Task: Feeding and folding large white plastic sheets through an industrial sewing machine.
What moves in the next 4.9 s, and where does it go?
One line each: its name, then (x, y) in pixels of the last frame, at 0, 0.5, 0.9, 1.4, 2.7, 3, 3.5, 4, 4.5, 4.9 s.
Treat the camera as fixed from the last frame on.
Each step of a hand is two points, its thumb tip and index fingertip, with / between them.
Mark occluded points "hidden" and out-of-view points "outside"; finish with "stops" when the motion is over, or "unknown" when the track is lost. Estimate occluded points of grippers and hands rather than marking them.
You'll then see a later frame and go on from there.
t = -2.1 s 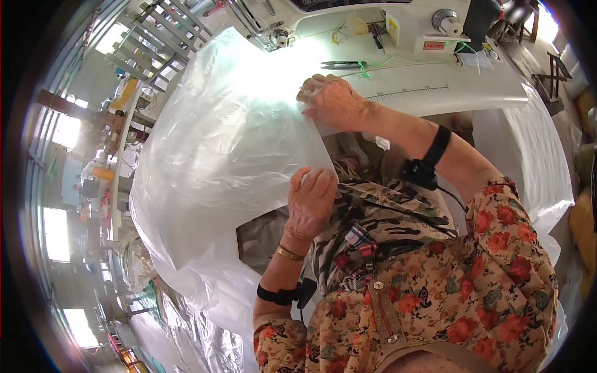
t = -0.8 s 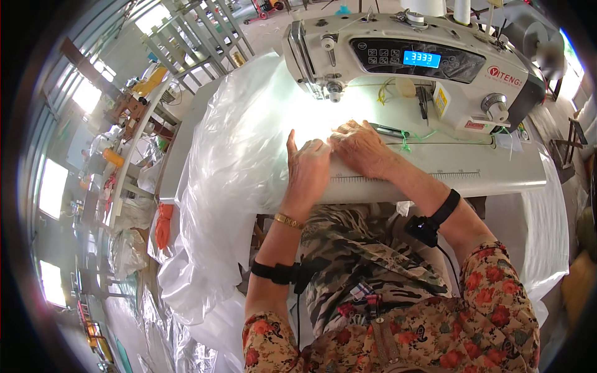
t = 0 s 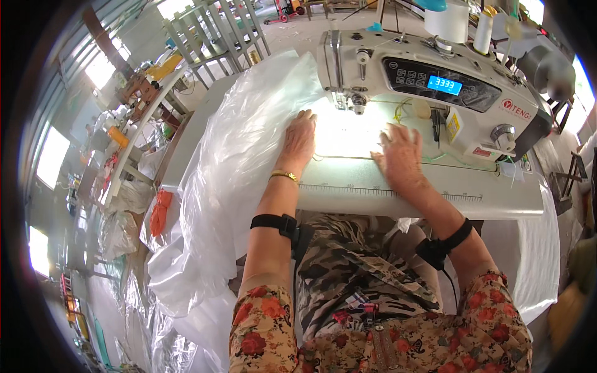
white bag with clear plastic layer: (238, 154) (244, 161) (252, 150) (257, 150) (284, 223) (295, 227) (298, 217) (280, 241) (300, 228) (303, 233)
black thread snips: (381, 148) (362, 148) (341, 134) (357, 140) (411, 145) stops
left hand: (311, 126)/(314, 124) (298, 133)/(294, 134) (296, 140)/(292, 141) (298, 139)/(294, 139) (275, 173)/(267, 148) (211, 185)/(187, 175) (200, 204)/(204, 205) (166, 229)/(149, 220) (290, 152)/(280, 151) (287, 156)/(275, 143)
right hand: (377, 148)/(379, 135) (363, 152)/(368, 148) (355, 150)/(355, 151) (366, 152)/(366, 154) (376, 222)/(366, 210) (396, 238)/(375, 231) (404, 224)/(392, 218) (396, 208)/(385, 203) (384, 213)/(370, 206) (367, 261)/(357, 262)

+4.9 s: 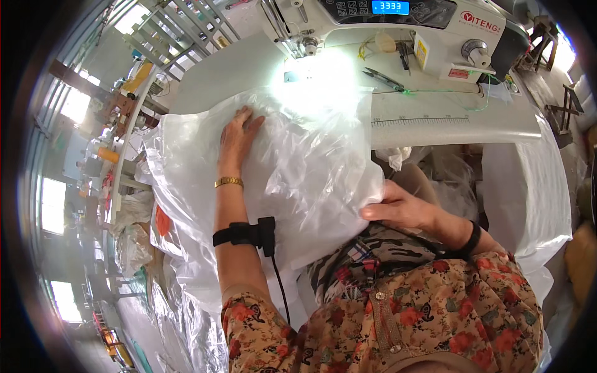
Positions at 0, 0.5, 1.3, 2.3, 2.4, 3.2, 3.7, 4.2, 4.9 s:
white bag with clear plastic layer: (275, 182) (278, 175) (283, 175) (298, 166) stops
white woven plastic sheet: (532, 191) (532, 191) (532, 191) (532, 191) (532, 191) (538, 198) (538, 200) (539, 205) (533, 210)
left hand: (261, 118)/(249, 110) (261, 128)/(247, 113) (256, 131)/(243, 116) (224, 126)/(218, 118) (223, 120)/(215, 113) (279, 115)/(270, 94) (483, 214)/(487, 208) (508, 242)/(510, 243) (508, 237)/(512, 242)
right hand: (357, 205)/(347, 208) (382, 191)/(381, 175) (376, 192)/(377, 179) (506, 239)/(523, 221) (499, 242)/(515, 222) (517, 245)/(518, 238) (545, 238)/(546, 236) (533, 238)/(535, 235) (529, 239)/(532, 236)

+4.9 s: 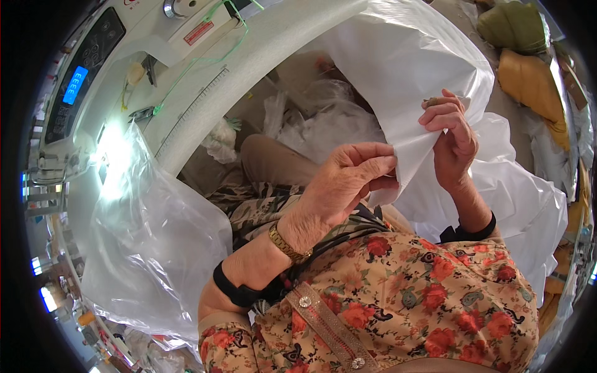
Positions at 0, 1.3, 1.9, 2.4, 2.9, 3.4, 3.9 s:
white woven plastic sheet: (415, 89) (399, 83) (397, 88) (437, 75) (423, 76) (418, 84) (450, 66)
left hand: (388, 158)/(403, 155) (377, 163)/(380, 150) (373, 167)/(366, 152) (359, 142)/(361, 147) (336, 134)/(340, 138) (337, 129)/(342, 133) (334, 125)/(338, 128)
right hand: (432, 128)/(432, 126) (373, 163)/(392, 153) (399, 145)/(401, 150) (517, 104)/(517, 96) (455, 125)/(450, 120) (453, 136)/(451, 138) (556, 51)/(547, 44)

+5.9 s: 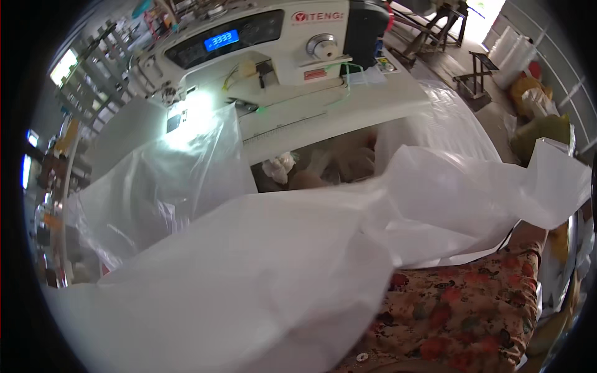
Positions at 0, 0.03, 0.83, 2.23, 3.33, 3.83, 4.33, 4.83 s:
white woven plastic sheet: (298, 256) (301, 253) (281, 242) (201, 165) (166, 242) (183, 242) (176, 239) (154, 247)
left hand: (201, 277)/(189, 260) (202, 282)/(190, 265) (182, 333)/(175, 325) (156, 340)/(152, 339) (217, 256)/(171, 233) (145, 285)/(138, 276) (126, 283)/(130, 283) unknown
right hand: (555, 115)/(557, 114) (551, 112)/(553, 112) (463, 134)/(458, 125) (385, 81)/(370, 46) (240, 144)/(214, 143) (242, 144)/(221, 141) (242, 145)/(220, 140) (247, 147)/(225, 140)

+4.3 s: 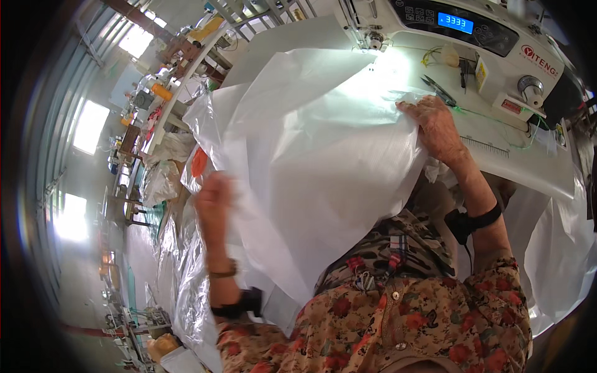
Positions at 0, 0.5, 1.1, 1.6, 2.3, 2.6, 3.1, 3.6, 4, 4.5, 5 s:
white woven plastic sheet: (312, 168) (274, 160) (283, 161) (296, 161) (288, 170) (285, 169) (287, 178) (285, 187) (284, 187) (284, 189) (289, 205)
left hand: (226, 179)/(231, 181) (128, 178)/(121, 177) (217, 124)/(206, 120) (283, 87)/(285, 77) (386, 124)/(379, 108) (381, 121)/(374, 113) (376, 103)/(363, 100) (373, 106)/(363, 103) (373, 105)/(364, 104) (352, 96)/(335, 97) (378, 103)/(356, 105)
right hand: (418, 120)/(401, 104) (421, 125)/(405, 106) (410, 124)/(395, 105) (415, 128)/(397, 104) (414, 90)/(410, 87) (405, 98)/(405, 95) (402, 109)/(407, 95) (400, 119)/(405, 123) (384, 116)/(403, 117) (401, 97)/(405, 121) (385, 122)/(380, 130)

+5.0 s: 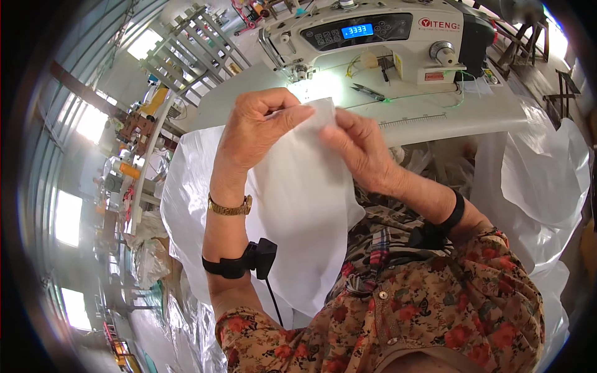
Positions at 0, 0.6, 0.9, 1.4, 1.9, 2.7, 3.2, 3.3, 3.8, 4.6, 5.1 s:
white woven plastic sheet: (271, 214) (292, 196) (288, 208) (282, 208) (273, 215) (267, 210) (259, 209) (259, 208) (257, 203) (252, 204) (255, 192)
left hand: (312, 116)/(298, 124) (285, 72)/(284, 84) (319, 114)/(317, 124) (333, 119)/(329, 131) (327, 119)/(321, 139) (318, 103)/(312, 114) (311, 98)/(302, 110) (312, 97)/(303, 110) (315, 102)/(308, 104) (318, 126)/(312, 112) (313, 120)/(311, 109)
right hand: (321, 127)/(324, 137) (358, 167)/(339, 172) (351, 147)/(345, 128) (340, 137)/(342, 134) (346, 156)/(339, 118) (321, 116)/(324, 132) (326, 122)/(321, 100) (326, 122)/(320, 96) (327, 107)/(324, 105) (321, 115)/(320, 111) (317, 112)/(319, 109)

